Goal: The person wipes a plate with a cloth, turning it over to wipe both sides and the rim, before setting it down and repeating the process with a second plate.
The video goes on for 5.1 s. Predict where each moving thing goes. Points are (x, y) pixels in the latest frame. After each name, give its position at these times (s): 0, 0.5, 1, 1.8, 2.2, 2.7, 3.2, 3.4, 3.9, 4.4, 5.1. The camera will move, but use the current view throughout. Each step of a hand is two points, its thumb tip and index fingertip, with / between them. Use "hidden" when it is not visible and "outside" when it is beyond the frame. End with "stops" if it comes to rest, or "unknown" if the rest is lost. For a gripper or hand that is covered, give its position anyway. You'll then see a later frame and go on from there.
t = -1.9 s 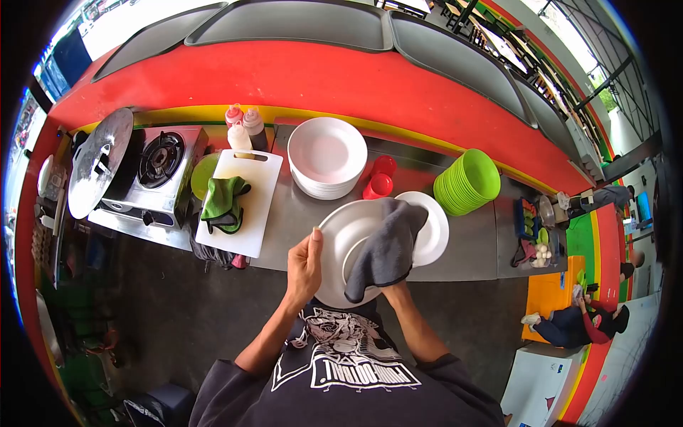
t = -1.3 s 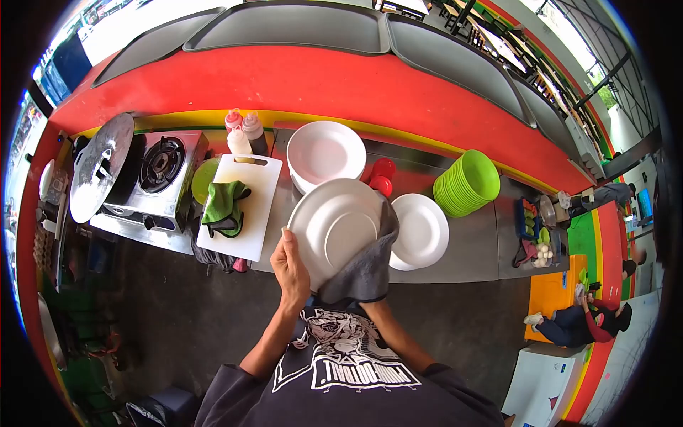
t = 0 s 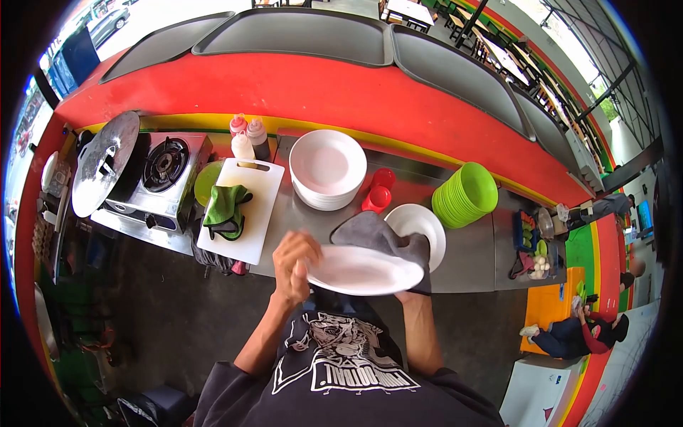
white plate: (361, 270) (348, 226) (334, 190) (327, 167) (329, 161) stops
white plate: (419, 228) (419, 228) (419, 228) (419, 228) (419, 228) (419, 228) (419, 228) (425, 239) (426, 245) (427, 256) (454, 257)
gray and green cloth: (382, 239) (409, 237) (385, 217) (372, 206) (364, 213) (399, 251) (463, 273) (450, 269) (448, 260) (420, 260) (421, 275)
left hand: (308, 258)/(311, 253) (315, 220)/(316, 213) (308, 196)/(304, 193) (319, 182)/(303, 178) (313, 191)/(308, 187) (313, 205)/(318, 198) (388, 247)/(371, 234) (398, 248)/(375, 232) (398, 259)/(380, 246) (391, 262)/(389, 255) (425, 259)/(422, 259)
right hand: (398, 240)/(391, 235) (413, 218)/(415, 205) (387, 203)/(389, 199) (371, 192)/(373, 188) (360, 205)/(365, 199) (402, 229)/(408, 237) (465, 253)/(460, 252) (450, 251)/(453, 254) (450, 250)/(452, 240) (420, 272)/(409, 266) (422, 281)/(406, 280)

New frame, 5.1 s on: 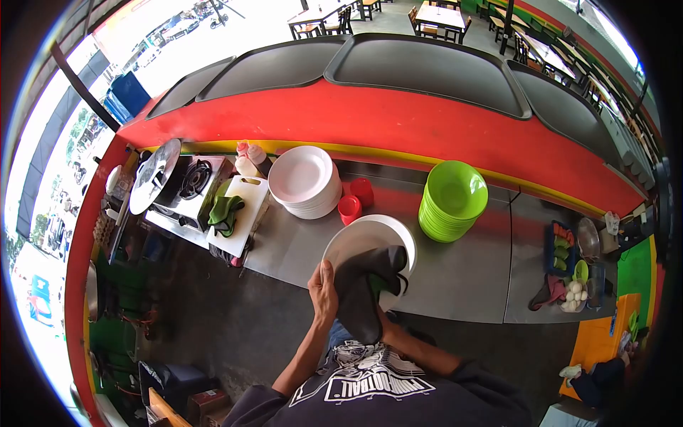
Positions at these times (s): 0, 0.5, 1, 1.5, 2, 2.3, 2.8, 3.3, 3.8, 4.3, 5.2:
white plate: (363, 265) (367, 265) (364, 264) (378, 288) (349, 279) (348, 295) (344, 314) (344, 310) (337, 300) (344, 290) (340, 284)
gray and green cloth: (368, 286) (370, 278) (366, 275) (380, 249) (398, 278) (397, 285) (383, 288) (388, 296) (381, 290) (384, 298) (375, 300)
left hand: (324, 260)/(337, 264) (332, 263)/(341, 262) (322, 262)/(334, 263) (344, 265)/(348, 276) (305, 267)/(315, 273) (317, 273)/(322, 280) (333, 283)/(336, 281) (322, 282)/(328, 286) (305, 275)/(315, 277) (312, 281)/(317, 271) (295, 284)/(309, 286)
right hand: (365, 293)/(351, 289) (354, 300)/(355, 281) (352, 294)/(350, 278) (369, 270)/(370, 250) (384, 281)/(395, 262) (388, 286)/(391, 257) (379, 285)/(374, 271) (385, 283)/(385, 271) (380, 277)/(385, 262) (392, 282)/(395, 276) (388, 285)/(389, 284)

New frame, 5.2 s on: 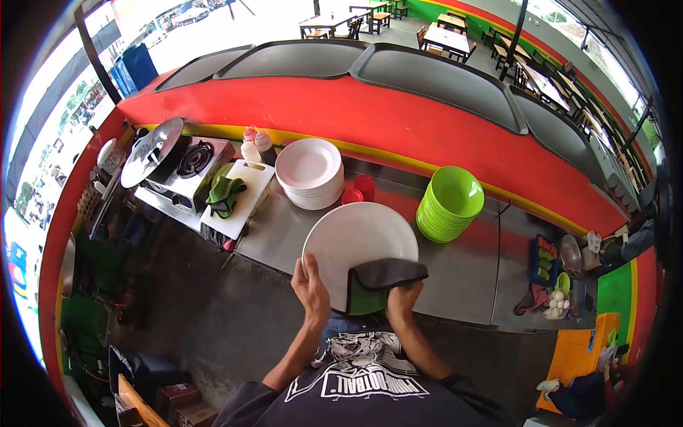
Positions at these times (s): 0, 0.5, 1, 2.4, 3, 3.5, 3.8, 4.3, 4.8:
white plate: (360, 256) (354, 280) (353, 271) (390, 252) (377, 250) (385, 253) (380, 253) (372, 244) (369, 242)
gray and green cloth: (382, 283) (386, 288) (388, 275) (430, 260) (399, 234) (387, 235) (391, 236) (406, 249) (369, 247)
left hand: (311, 257)/(322, 262) (332, 255)/(334, 253) (328, 243)/(333, 245) (335, 245)/(348, 255) (345, 233)/(346, 258) (350, 230)/(354, 255) (344, 232)/(349, 257) (327, 226)/(344, 251) (321, 231)/(343, 241)
right hand: (396, 268)/(395, 268) (393, 274)/(394, 269) (393, 259)/(392, 255) (426, 244)/(428, 234) (391, 240)/(400, 221) (369, 259)/(371, 231) (378, 239)/(385, 212) (398, 250)/(408, 230) (355, 298)/(351, 277)

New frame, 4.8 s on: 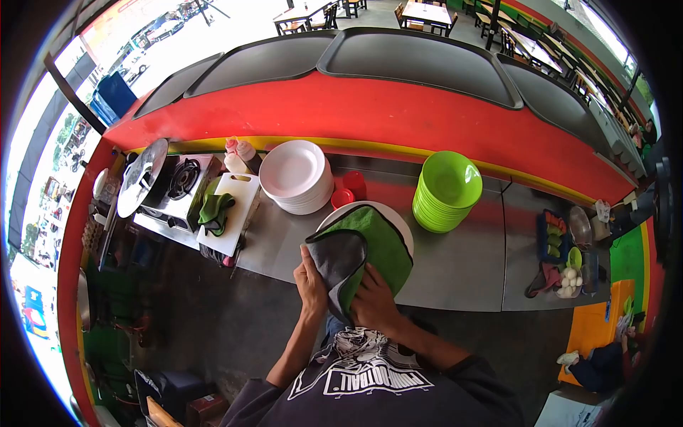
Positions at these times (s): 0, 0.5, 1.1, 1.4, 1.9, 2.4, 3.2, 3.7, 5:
white plate: (356, 254) (357, 260) (380, 281) (358, 259) (304, 213) (291, 182) (290, 169) stops
white plate: (397, 220) (397, 220) (397, 220) (397, 220) (397, 220) (397, 220) (397, 220) (397, 220) (366, 247)
gray and green cloth: (359, 256) (387, 263) (418, 245) (413, 248) (339, 233) (312, 202) (296, 203) (304, 224) (407, 253)
left hand: (303, 249)/(330, 255) (301, 255)/(324, 273) (317, 292)/(335, 289) (314, 258)/(316, 244) (269, 225)/(268, 220) (259, 191)/(251, 186) (274, 185)/(260, 185) (274, 213)/(279, 213) (342, 248)/(331, 231)
right hand: (350, 311)/(342, 291) (375, 273)/(392, 242) (429, 240)/(401, 237) (411, 243)/(401, 233) (335, 226)/(340, 214) (308, 195)/(312, 189) (294, 192)/(299, 188) (319, 210)/(318, 202) (401, 264)/(403, 258)

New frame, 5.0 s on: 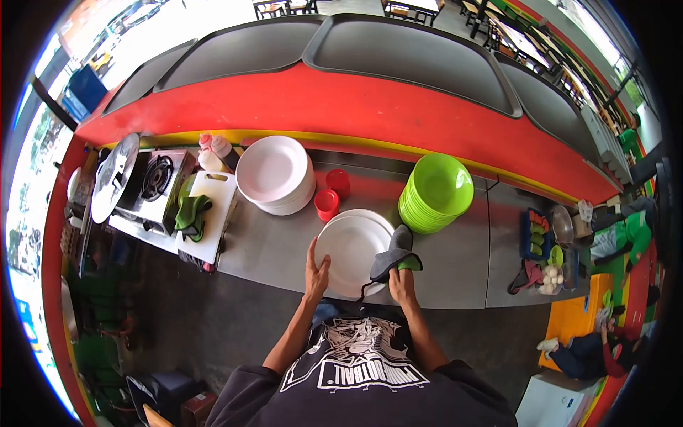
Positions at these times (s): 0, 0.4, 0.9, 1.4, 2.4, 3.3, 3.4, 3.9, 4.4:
white plate: (355, 256) (350, 266) (361, 276) (349, 275) (350, 278) (353, 272) (362, 273) (351, 276) (365, 326)
gray and green cloth: (395, 257) (387, 256) (354, 277) (371, 261) (359, 288) (361, 284) (356, 281) (389, 270) (388, 293)
left hand: (329, 256)/(317, 237) (319, 269)/(312, 256) (315, 268)/(328, 271) (306, 270)/(322, 274) (302, 271)/(319, 276) (305, 264)/(322, 264) (314, 264)/(329, 268) (304, 271)/(323, 273) (358, 295)/(358, 286)
right hand: (389, 268)/(390, 262) (380, 278)/(377, 268) (343, 314)/(340, 304) (353, 292)/(354, 283) (361, 330)/(355, 318) (361, 324)/(355, 315) (355, 319)/(348, 309) (378, 289)/(379, 276) (379, 291)/(373, 273)

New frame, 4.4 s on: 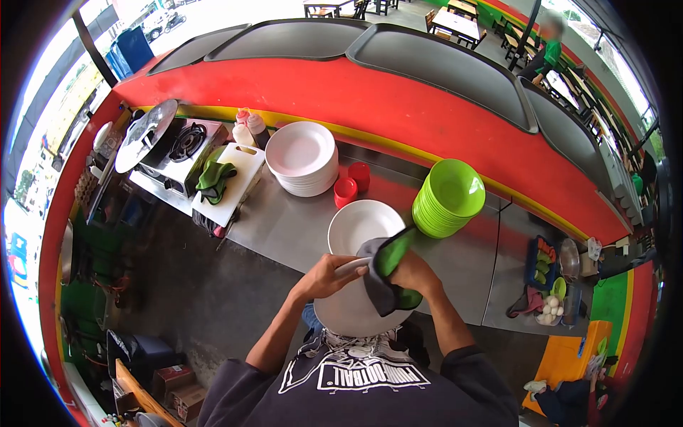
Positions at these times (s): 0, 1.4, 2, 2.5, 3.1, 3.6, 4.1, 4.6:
white plate: (361, 297) (340, 287) (306, 260) (297, 264) (280, 272) (300, 235) (288, 269) (288, 243)
gray and green cloth: (390, 271) (379, 287) (341, 280) (336, 282) (321, 262) (323, 277) (335, 276) (322, 270)
left hand: (359, 264)/(361, 259) (323, 257)/(325, 258) (265, 232)/(279, 237) (258, 234)/(270, 233) (261, 239)/(271, 239) (253, 241)/(266, 241) (260, 242)/(269, 244) (243, 229)/(257, 228)
right hand: (380, 267)/(378, 250) (381, 278)/(385, 253) (347, 270)/(355, 258) (341, 272)/(347, 258) (322, 260)/(322, 244) (333, 273)/(336, 265) (337, 273)/(336, 255) (328, 262)/(333, 248)

